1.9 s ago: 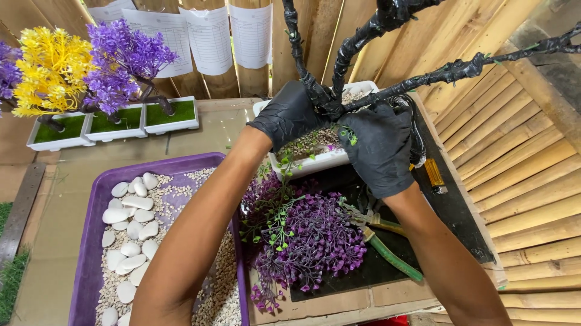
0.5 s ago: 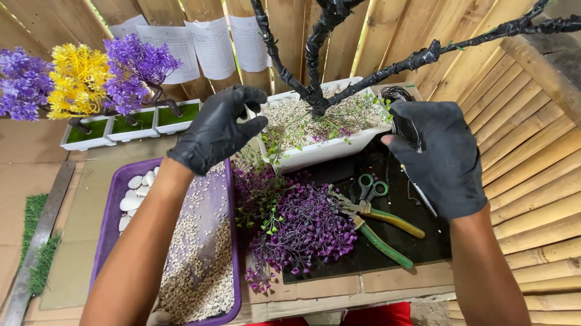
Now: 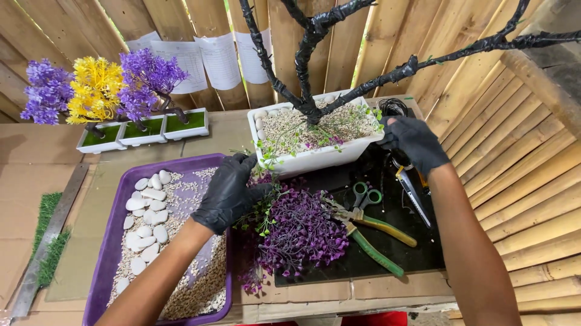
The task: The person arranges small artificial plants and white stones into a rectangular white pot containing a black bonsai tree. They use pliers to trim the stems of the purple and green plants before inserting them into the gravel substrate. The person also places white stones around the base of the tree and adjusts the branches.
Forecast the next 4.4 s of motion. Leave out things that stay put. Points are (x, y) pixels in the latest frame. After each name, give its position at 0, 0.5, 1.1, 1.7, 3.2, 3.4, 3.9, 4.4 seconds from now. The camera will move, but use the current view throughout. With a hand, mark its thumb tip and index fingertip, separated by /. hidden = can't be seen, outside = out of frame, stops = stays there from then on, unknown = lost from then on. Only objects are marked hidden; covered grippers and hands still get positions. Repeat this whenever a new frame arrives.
bunch of green artificial sprigs: (265, 214) (265, 214) (265, 214) (265, 214) (256, 213) (268, 216) (278, 203) (261, 221)
left hand: (273, 194)/(259, 162) (268, 169)/(261, 159) (267, 148)/(261, 147) (253, 194)/(255, 187) (254, 166)/(251, 165) (282, 186)/(283, 184) (292, 201)/(290, 176) (268, 203)/(268, 178)
right hand: (383, 119)/(381, 118) (383, 127)/(381, 120) (379, 149)/(377, 145) (385, 187)/(385, 190) (289, 205)/(286, 183) (295, 200)/(284, 182) (317, 184)/(313, 178) (336, 182)/(334, 174)

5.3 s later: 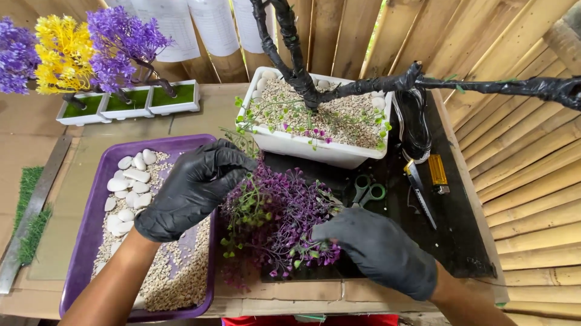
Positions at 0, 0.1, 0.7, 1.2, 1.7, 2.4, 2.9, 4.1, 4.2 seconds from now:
bunch of green artificial sprigs: (247, 206) (247, 202) (252, 206) (253, 220) (270, 210) (317, 231) (376, 215) (381, 201) (381, 201)
green sprig with round leaves: hidden hidden hidden (221, 154) (260, 175) (177, 149) (203, 154) (300, 228) (294, 236)
left hand: (245, 170)/(255, 164) (243, 170)/(254, 160) (221, 168)/(246, 150) (204, 155)/(212, 135) (221, 187)/(222, 163) (201, 178)/(210, 172) (228, 194)/(231, 179) (262, 216)/(279, 216) (250, 221)/(270, 214)
right hand: (335, 235)/(318, 234) (314, 235)/(301, 232) (266, 236)/(258, 236) (254, 224)/(250, 222) (270, 203)/(269, 199) (316, 204)/(307, 198) (382, 203)/(373, 193) (407, 184)/(395, 174) (404, 194)/(394, 190)

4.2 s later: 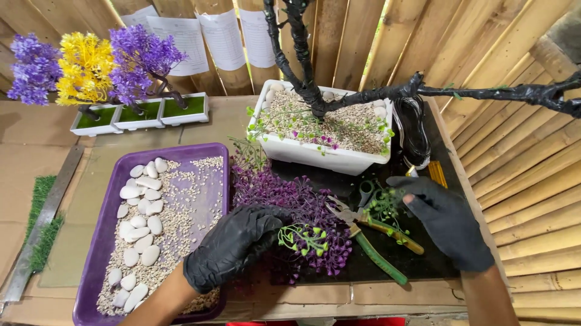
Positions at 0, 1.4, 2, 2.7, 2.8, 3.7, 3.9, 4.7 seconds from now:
bunch of green artificial sprigs: (383, 206) (383, 206) (391, 212) (401, 218) stops
green sprig with round leaves: (304, 239) (194, 140) (392, 206) hidden hidden hidden hidden hidden
left hand: (263, 224)/(280, 218) (159, 144)/(161, 163) (358, 200)/(352, 209) (341, 204)/(353, 193) (326, 198)/(332, 195) (316, 174)/(284, 122) (312, 164)/(278, 116) (285, 142)/(280, 102)
right hand: (407, 196)/(397, 194) (452, 230)/(449, 224) (408, 208)/(407, 204) (437, 214)/(436, 199) (447, 207)/(442, 191) (388, 121)/(387, 115) (392, 146)/(396, 130) (367, 165)/(360, 159)

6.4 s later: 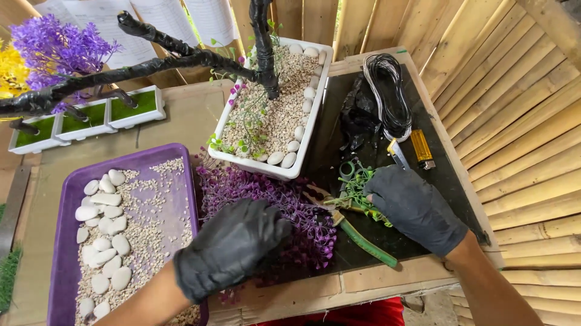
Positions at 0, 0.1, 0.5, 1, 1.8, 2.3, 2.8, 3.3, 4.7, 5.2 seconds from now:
green sprig with round leaves: hidden hidden (364, 204) (336, 184) (367, 173) (362, 147) (306, 109) (309, 104) (300, 108) (296, 115)
left hand: (257, 195)/(251, 211) (268, 187)/(266, 206) (311, 197)/(323, 185) (295, 187)/(296, 179) (265, 163)/(284, 158) (225, 155)/(258, 148) (204, 88)/(190, 78) (227, 65)/(208, 34) (221, 66)/(222, 44) (226, 67)/(226, 45)
right hand: (370, 194)/(367, 190) (373, 189)/(371, 185) (362, 191)/(358, 190) (314, 193)/(304, 175) (299, 161)/(290, 137) (301, 124)/(297, 119) (284, 96)/(281, 84) (276, 90)/(273, 78) (271, 90)/(272, 73) (278, 93)/(271, 87)

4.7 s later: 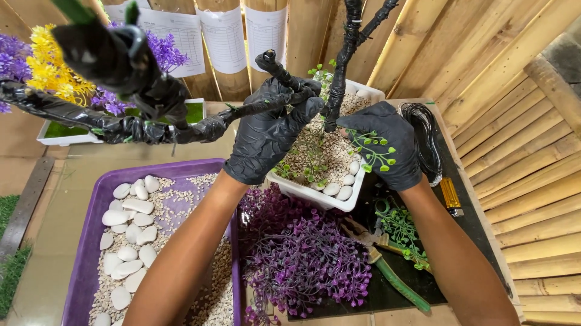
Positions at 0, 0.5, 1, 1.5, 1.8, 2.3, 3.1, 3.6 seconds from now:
green sprig with round leaves: (370, 149) (360, 154) (349, 156) (354, 155) (350, 153) (345, 159) (401, 97) (401, 97)
left hand: (314, 103)/(316, 83) (319, 105)/(319, 84) (320, 107)/(318, 84) (323, 107)/(318, 83) (322, 107)/(316, 83) (324, 111)/(317, 86) (317, 123)/(312, 88) (268, 190)/(262, 160)
right hand: (341, 128)/(345, 113) (343, 131)/(338, 124) (342, 129)/(343, 129) (338, 129)/(335, 125) (341, 129)/(338, 123) (336, 131)/(338, 123) (410, 131)/(395, 117) (433, 217)/(424, 208)

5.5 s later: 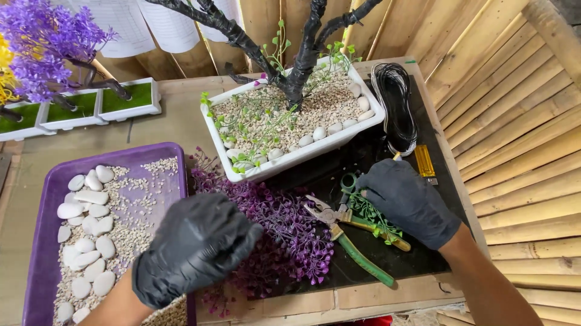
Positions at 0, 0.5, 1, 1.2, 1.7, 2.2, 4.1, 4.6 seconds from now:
bunch of green artificial sprigs: (369, 208) (335, 209) (351, 197) (352, 204) (354, 206) (363, 196) stops
green sprig with round leaves: hidden hidden (334, 206) (339, 217) (336, 202) (347, 194) (335, 232) (323, 232)
left hand: (155, 255)/(197, 227) (263, 190)/(269, 194) (277, 216)/(299, 177) (285, 205)/(306, 188) (300, 197)/(302, 183) (292, 201)/(303, 192) (254, 218)/(275, 199) (235, 194)/(257, 185)
right hand: (362, 194)/(358, 189) (338, 194)/(333, 188) (364, 179)/(364, 164) (371, 204)/(344, 167) (355, 193)/(344, 183) (398, 169)/(393, 153) (310, 99)/(309, 83) (309, 101)/(310, 91)

